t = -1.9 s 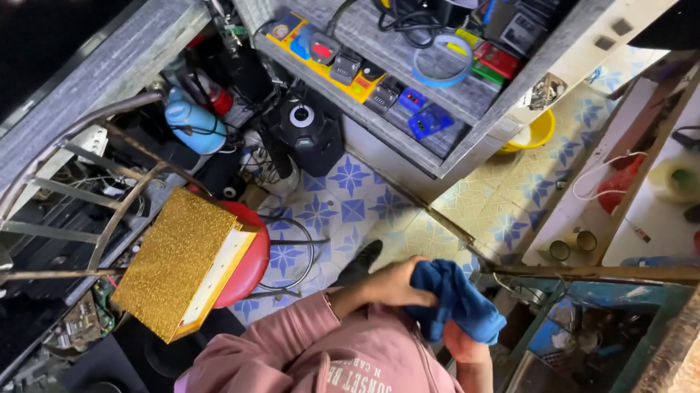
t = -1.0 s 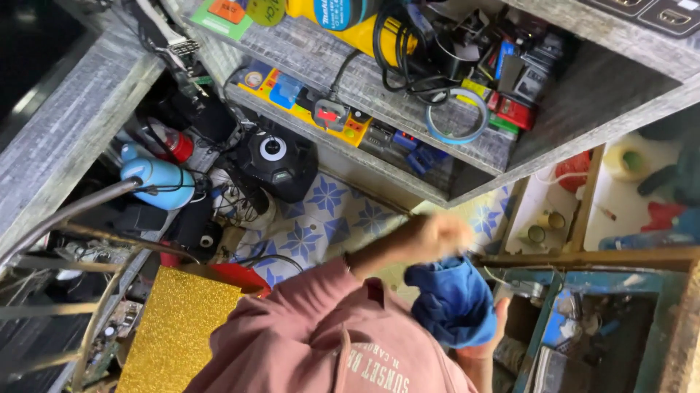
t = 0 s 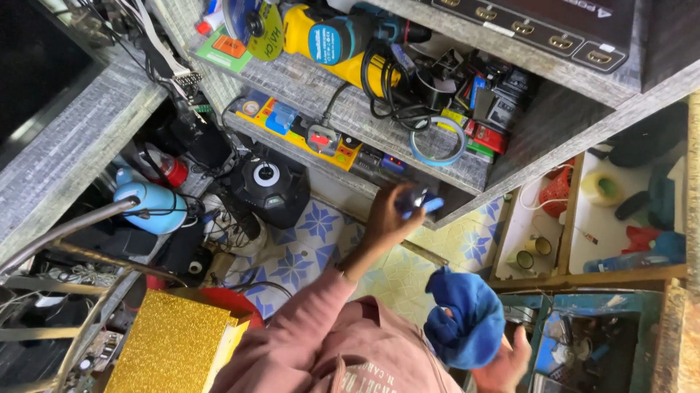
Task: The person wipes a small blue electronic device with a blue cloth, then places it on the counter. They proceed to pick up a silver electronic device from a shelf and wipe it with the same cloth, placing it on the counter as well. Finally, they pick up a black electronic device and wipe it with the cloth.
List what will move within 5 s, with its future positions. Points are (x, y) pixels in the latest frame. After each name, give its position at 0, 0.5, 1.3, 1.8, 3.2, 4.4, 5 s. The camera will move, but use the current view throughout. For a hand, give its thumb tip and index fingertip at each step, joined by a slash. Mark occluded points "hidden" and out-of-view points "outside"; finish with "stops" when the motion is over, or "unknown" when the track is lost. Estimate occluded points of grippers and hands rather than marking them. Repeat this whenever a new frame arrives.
blue cloth: (465, 318) (477, 317) (476, 328) (575, 321) (492, 305) (505, 318) (508, 321)
small blue and silver charger: (418, 203) (451, 314) (472, 295) (473, 284) hidden hidden hidden
left hand: (423, 211)/(416, 188) (452, 330)/(475, 299) (477, 305)/(487, 279) (474, 248)/(509, 269) (455, 288)/(464, 254) (492, 287)/(507, 280) (458, 271)/(466, 275)
right hand: (523, 329)/(479, 303) (483, 321)/(482, 295) (465, 329)/(484, 305) (518, 331)/(538, 290) (461, 335)/(505, 293) (479, 340)/(499, 316) (483, 354)/(505, 316)

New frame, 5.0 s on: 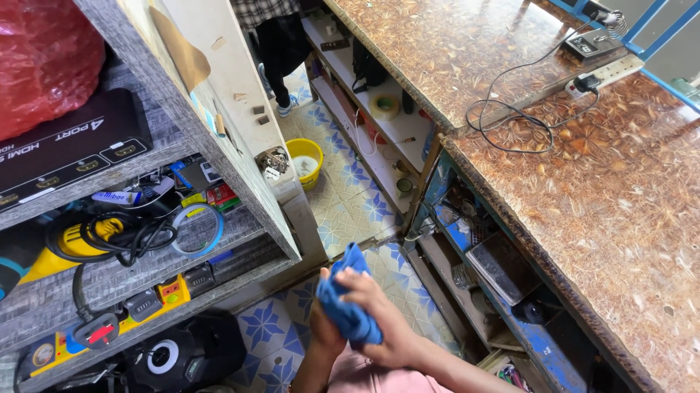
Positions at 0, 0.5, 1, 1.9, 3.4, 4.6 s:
blue cloth: (347, 300) (373, 293) (354, 306) (359, 299) (380, 284) (388, 283)
small blue and silver charger: hidden (353, 306) hidden hidden (339, 289) (355, 305)
left hand: (321, 281)/(333, 273) (333, 279)/(370, 270) (334, 277)/(359, 270) (333, 282)/(355, 271) (320, 272)/(339, 259) (346, 283)/(363, 281)
right hand: (355, 340)/(341, 300) (368, 285)/(368, 256) (356, 328)/(350, 288) (366, 315)/(357, 280) (389, 288)/(376, 273) (381, 278)/(378, 282)

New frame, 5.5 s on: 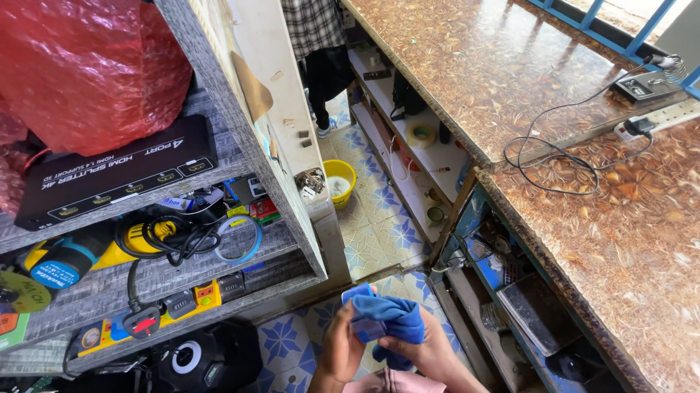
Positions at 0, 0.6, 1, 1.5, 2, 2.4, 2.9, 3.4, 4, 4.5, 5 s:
blue cloth: (394, 321) (373, 333) (374, 335) (379, 343) (381, 336) (396, 331) stops
small blue and silver charger: (362, 310) (337, 305) (347, 304) (353, 304) (354, 304) (359, 300) stops
left hand: (352, 302)/(375, 290) (325, 293)/(337, 291) (339, 294)/(346, 292) (342, 297)/(353, 290) (349, 299)/(355, 292) (363, 306)/(358, 288) (366, 305)/(353, 284) (359, 300)/(358, 284) (360, 303)/(356, 283) (381, 305)/(364, 284) (370, 300)/(363, 287)
right hand: (382, 342)/(385, 307) (391, 349)/(366, 318) (391, 345)/(366, 322) (374, 353)/(361, 328) (389, 337)/(372, 322) (394, 341)/(382, 316) (392, 337)/(381, 314) (388, 340)/(378, 316) (390, 341)/(385, 312) (396, 336)/(385, 312) (392, 342)/(380, 312)

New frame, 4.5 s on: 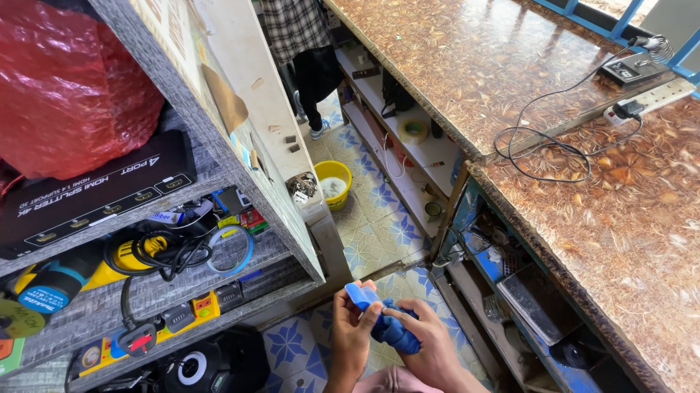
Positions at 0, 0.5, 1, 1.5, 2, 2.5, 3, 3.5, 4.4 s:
blue cloth: (395, 330) (390, 329) (418, 344) (642, 312) (629, 300) (619, 304) (610, 308) (465, 298) (382, 323)
small blue and silver charger: (363, 298) (359, 300) (362, 302) (423, 286) (553, 231) (576, 227) stops
left hand: (377, 306)/(360, 285) (367, 302)/(360, 288) (358, 293)/(361, 286) (437, 275)/(436, 270) (576, 241)/(563, 209) (586, 236)/(565, 197) (386, 323)/(391, 323) (386, 314)/(388, 299) (378, 309)/(390, 299)
right hand: (395, 336)/(382, 313) (391, 342)/(377, 313) (411, 360)/(397, 334) (667, 308)/(685, 307) (642, 292)/(664, 295) (642, 295)/(672, 294) (642, 299)/(676, 305) (456, 307)/(468, 288) (403, 302)/(393, 320)

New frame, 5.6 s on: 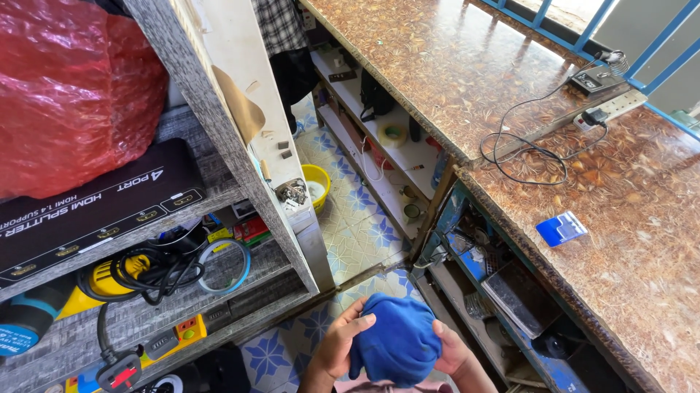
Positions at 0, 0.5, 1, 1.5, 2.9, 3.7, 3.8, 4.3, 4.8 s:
left hand: (373, 316)/(381, 300) (366, 311)/(374, 301) (373, 312)/(393, 316) (379, 319)/(386, 315) (398, 339)/(398, 315) (398, 340)/(388, 307) (398, 340)/(388, 309) (401, 336)/(402, 326) (381, 321)/(388, 329)
right hand: (435, 312)/(401, 314) (414, 323)/(399, 311) (392, 333)/(387, 330) (385, 339)/(390, 320) (399, 336)/(394, 329) (402, 332)/(399, 327) (401, 334)/(399, 327) (398, 323)/(391, 319) (399, 318)/(396, 296)

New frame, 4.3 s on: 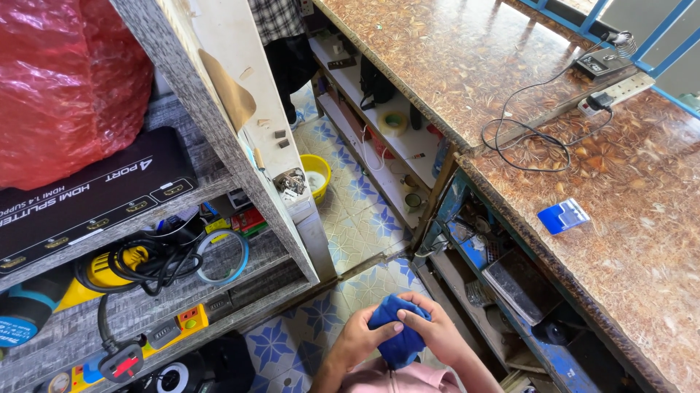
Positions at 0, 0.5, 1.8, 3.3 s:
left hand: (402, 324)/(402, 315) (382, 310)/(389, 317) (211, 329)/(199, 325) (233, 298)/(216, 290)
right hand: (399, 312)/(392, 308) (400, 307)/(397, 285) (430, 296)/(406, 281) (416, 313)/(399, 297)

